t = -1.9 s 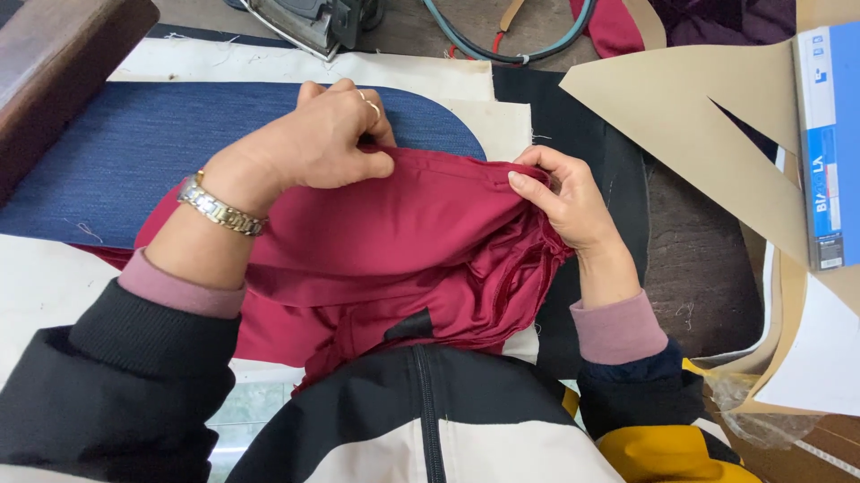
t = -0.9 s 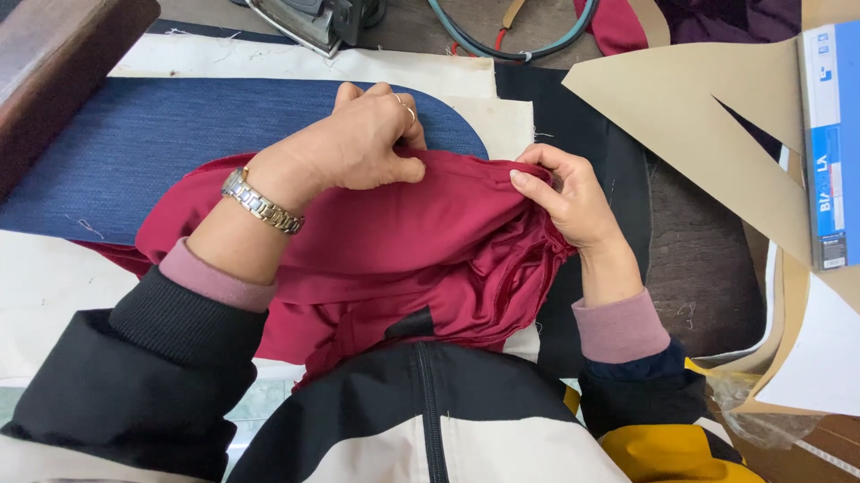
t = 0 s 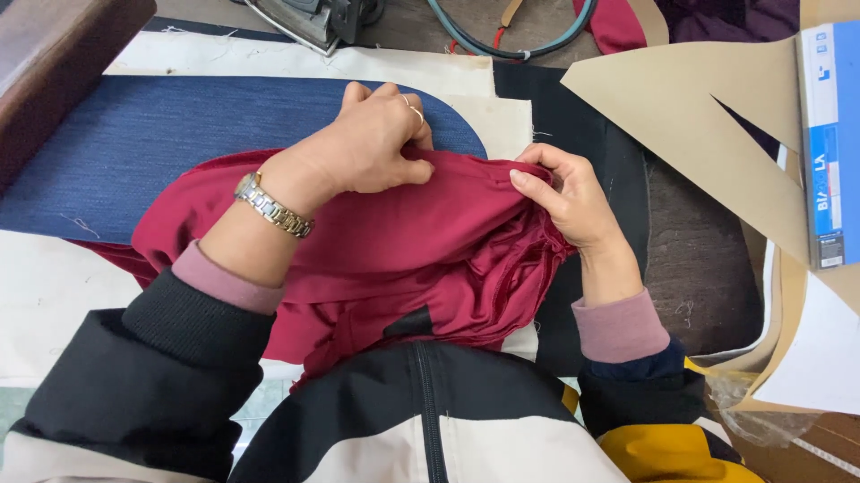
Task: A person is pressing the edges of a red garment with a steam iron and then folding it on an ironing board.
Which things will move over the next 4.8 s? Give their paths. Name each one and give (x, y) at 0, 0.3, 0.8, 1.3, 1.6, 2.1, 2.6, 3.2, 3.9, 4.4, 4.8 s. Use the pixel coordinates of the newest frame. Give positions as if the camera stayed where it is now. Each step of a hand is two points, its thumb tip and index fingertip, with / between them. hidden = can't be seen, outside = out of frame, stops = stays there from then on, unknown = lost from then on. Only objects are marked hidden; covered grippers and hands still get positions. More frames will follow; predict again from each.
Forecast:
red garment: (392, 251) (388, 248) (380, 247) (392, 253) (392, 253) (383, 249) (376, 246) (377, 250) (353, 254) (367, 250) (367, 252)
left hand: (423, 171)/(415, 168) (372, 152)/(379, 148) (424, 226)/(428, 179) (421, 170)/(403, 166) (403, 167)/(399, 156) (368, 158)/(366, 145) (291, 147)/(299, 123) (358, 224)/(356, 174) (276, 165)/(259, 154) (336, 214)/(337, 160) (297, 199)/(294, 165)
right hand: (512, 175)/(512, 182) (512, 174)/(512, 181) (504, 175)/(502, 172) (498, 175)/(498, 169) (497, 173)/(498, 171) (499, 173)/(499, 169) (503, 171)/(504, 178) (500, 174)/(503, 175) (393, 178)/(370, 172) (393, 239)/(392, 174) (508, 197)/(506, 159)

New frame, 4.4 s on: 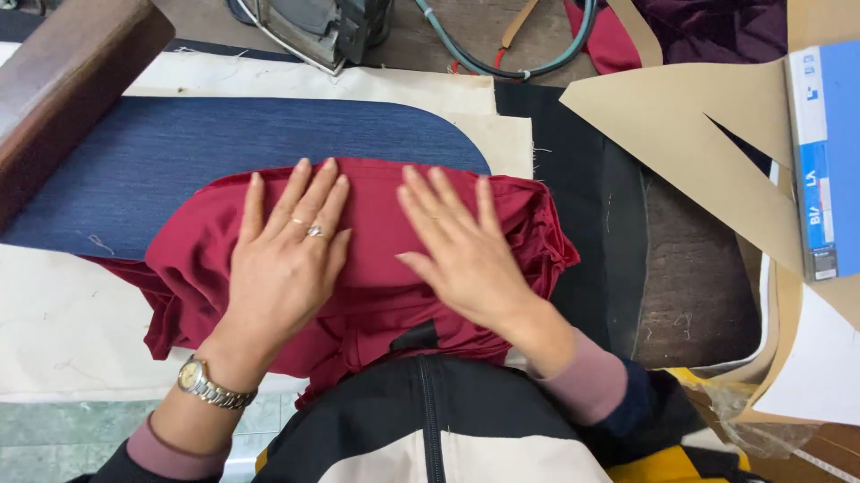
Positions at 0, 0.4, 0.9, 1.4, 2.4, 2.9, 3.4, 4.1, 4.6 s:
red garment: (374, 266) (373, 267) (379, 266) (384, 265) (416, 260) stops
left hand: (344, 230)/(346, 179) (306, 216)/(303, 183) (256, 190)/(248, 179) (246, 181)/(244, 152) (487, 183)/(487, 166) (496, 181)/(489, 176) (502, 172)/(485, 173) (509, 198)/(504, 187) (505, 197)/(497, 188)
right hand: (399, 255)/(399, 192) (510, 214)/(508, 177) (504, 197)/(505, 165) (515, 187)/(509, 177) (547, 198)/(543, 179) (540, 189)/(536, 184) (552, 180)/(552, 183) stops

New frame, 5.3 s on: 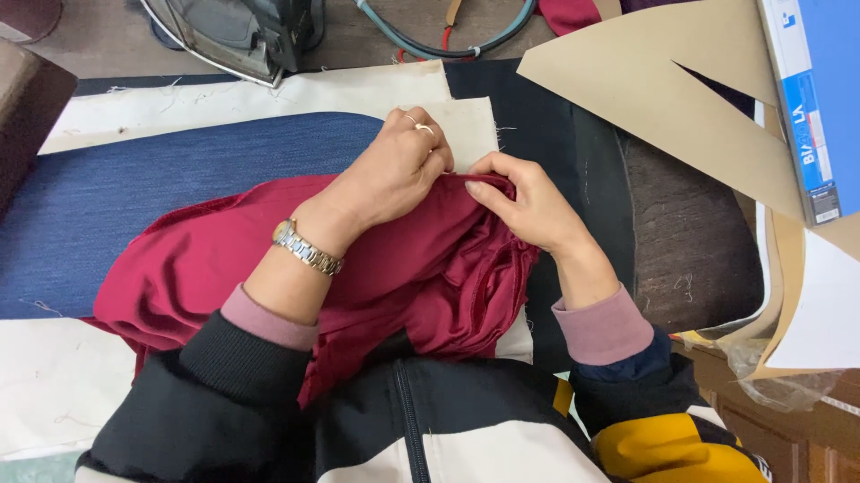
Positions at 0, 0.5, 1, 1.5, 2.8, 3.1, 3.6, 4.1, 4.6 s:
left hand: (453, 156)/(446, 172) (443, 187)/(433, 178) (448, 196)/(440, 186) (448, 199)/(437, 189) (435, 200)/(437, 185) (436, 200)/(434, 186) (439, 200)/(435, 183) (413, 183)/(426, 182) (419, 198)/(419, 194)

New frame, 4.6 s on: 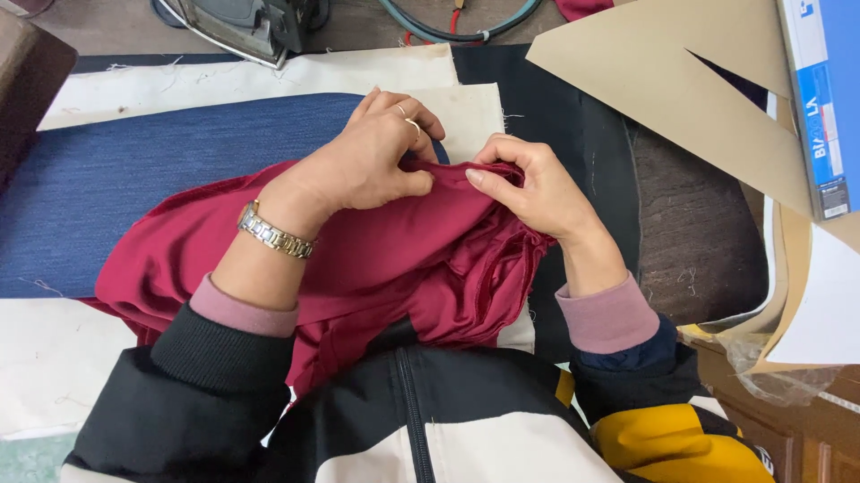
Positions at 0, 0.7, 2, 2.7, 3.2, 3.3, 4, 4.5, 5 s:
left hand: (426, 184)/(425, 180) (405, 183)/(408, 178) (425, 183)/(413, 180) (412, 182)/(402, 181) (371, 180)/(361, 178) (363, 180)/(353, 182) (355, 183)/(348, 180) (365, 188)/(358, 172) (353, 180)/(353, 172)

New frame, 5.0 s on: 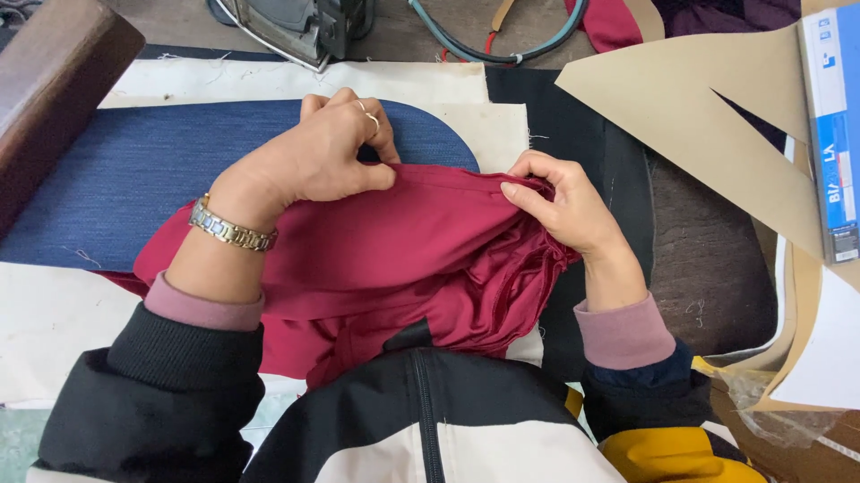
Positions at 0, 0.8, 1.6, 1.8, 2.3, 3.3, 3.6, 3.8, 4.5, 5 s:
red garment: (379, 262) (374, 262) (363, 265) (359, 266) (344, 272) (330, 265) (336, 266) (333, 268) (338, 266) (348, 261)
left hand: (390, 182)/(389, 174) (376, 187)/(370, 182) (298, 176)/(308, 179) (283, 167)/(300, 177) (292, 182)/(284, 188) (267, 180)/(272, 174) (268, 177)/(274, 172) (263, 179)/(273, 178) (269, 176)/(275, 175) (268, 166)/(270, 178)
right hand: (503, 187)/(503, 193) (502, 187)/(505, 194) (505, 187)/(510, 196) (505, 186)/(508, 195) (467, 157)/(454, 147) (293, 170)/(294, 178) (302, 170)/(300, 179) (310, 175)/(308, 183) (331, 175)/(324, 183) (355, 173)/(362, 184)

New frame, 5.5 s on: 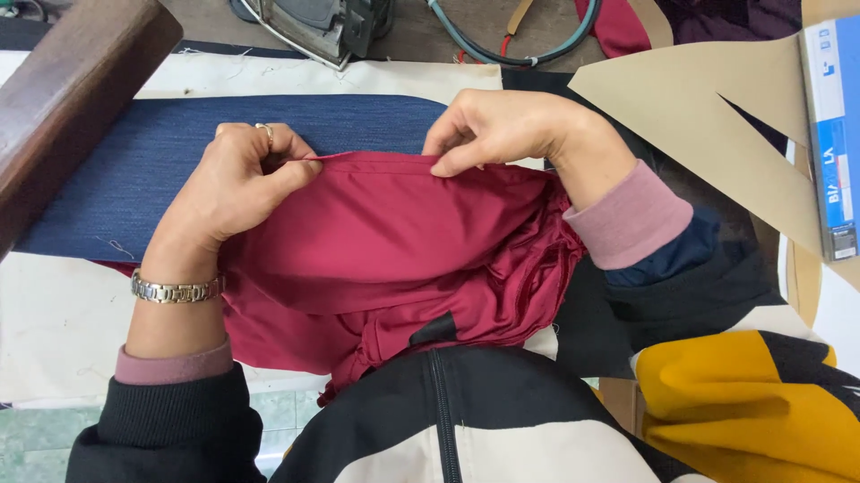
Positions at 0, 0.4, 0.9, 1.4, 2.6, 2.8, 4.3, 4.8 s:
left hand: (307, 167)/(309, 181) (315, 163)/(313, 180) (310, 167)/(312, 181) (315, 167)/(312, 179) (336, 219)/(337, 195) (406, 202)/(401, 195) (352, 189)/(352, 178) (415, 181)/(408, 173)
right hand: (437, 174)/(430, 180) (429, 175)/(426, 182) (454, 178)/(452, 188) (514, 184)/(512, 191) (474, 220)/(473, 158) (470, 170)/(463, 162) (426, 176)/(435, 173) (440, 177)/(450, 175)

